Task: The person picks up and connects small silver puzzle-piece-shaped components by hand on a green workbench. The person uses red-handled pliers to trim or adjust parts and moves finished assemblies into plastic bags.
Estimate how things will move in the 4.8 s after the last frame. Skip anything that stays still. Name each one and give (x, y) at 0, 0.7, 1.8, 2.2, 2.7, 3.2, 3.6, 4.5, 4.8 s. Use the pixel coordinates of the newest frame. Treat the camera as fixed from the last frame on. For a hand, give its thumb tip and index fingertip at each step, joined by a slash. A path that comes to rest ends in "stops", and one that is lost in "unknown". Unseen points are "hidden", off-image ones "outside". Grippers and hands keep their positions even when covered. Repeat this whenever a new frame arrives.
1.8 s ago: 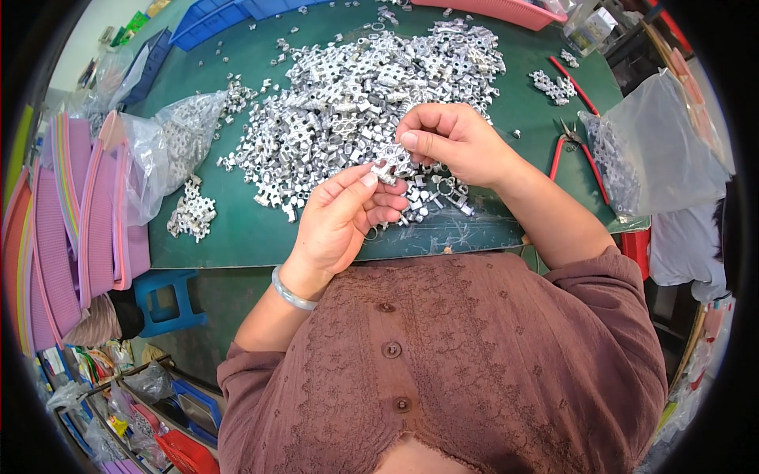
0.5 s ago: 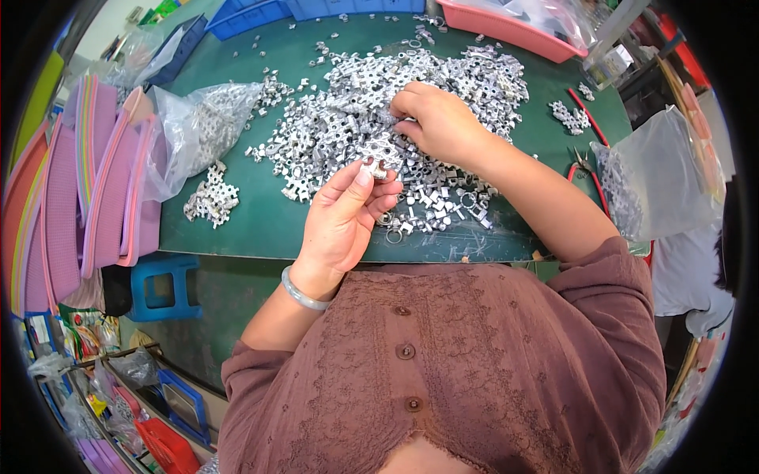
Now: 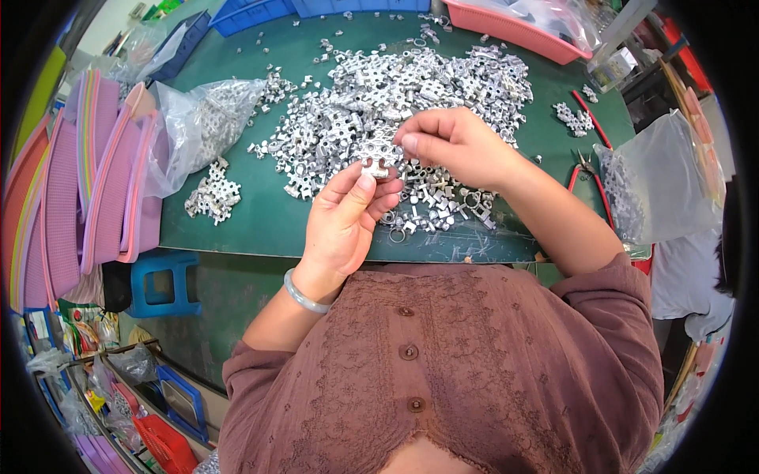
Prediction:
silver puzzle-piece assembly: (379, 159) (390, 180) (393, 183) stops
right hand: (406, 146)/(398, 144) (413, 177)/(406, 178) (415, 178)/(408, 180) stops

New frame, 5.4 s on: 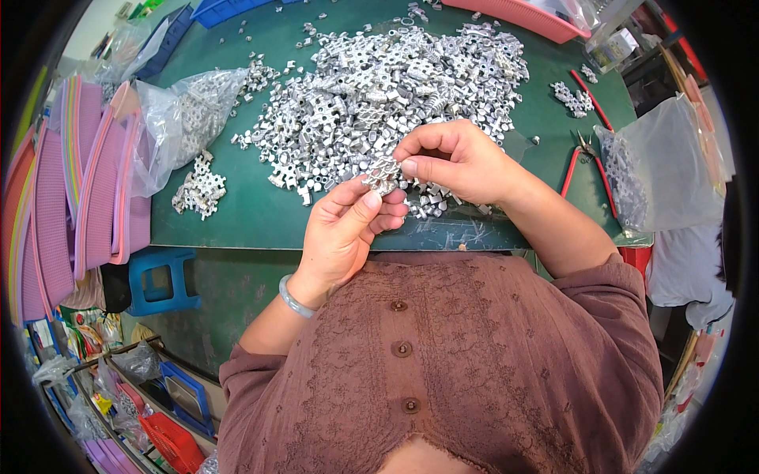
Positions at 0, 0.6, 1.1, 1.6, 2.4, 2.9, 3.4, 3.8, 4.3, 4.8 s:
silver puzzle-piece assembly: (382, 174) (384, 168) (382, 171) (384, 172) (406, 159) (506, 110) (564, 86) (593, 75) stops
silver puzzle-piece assembly: hidden hidden hidden hidden hidden hidden hidden (458, 63) (467, 63) (417, 146)
right hand: (408, 168)/(398, 166) (405, 162)/(398, 164) (408, 160)/(400, 163) (407, 159)/(395, 160) (414, 148)/(400, 141) (591, 54)/(594, 58) (559, 41)/(557, 33) (473, 66)/(456, 55) (478, 63)/(467, 54) (435, 128)/(419, 122)

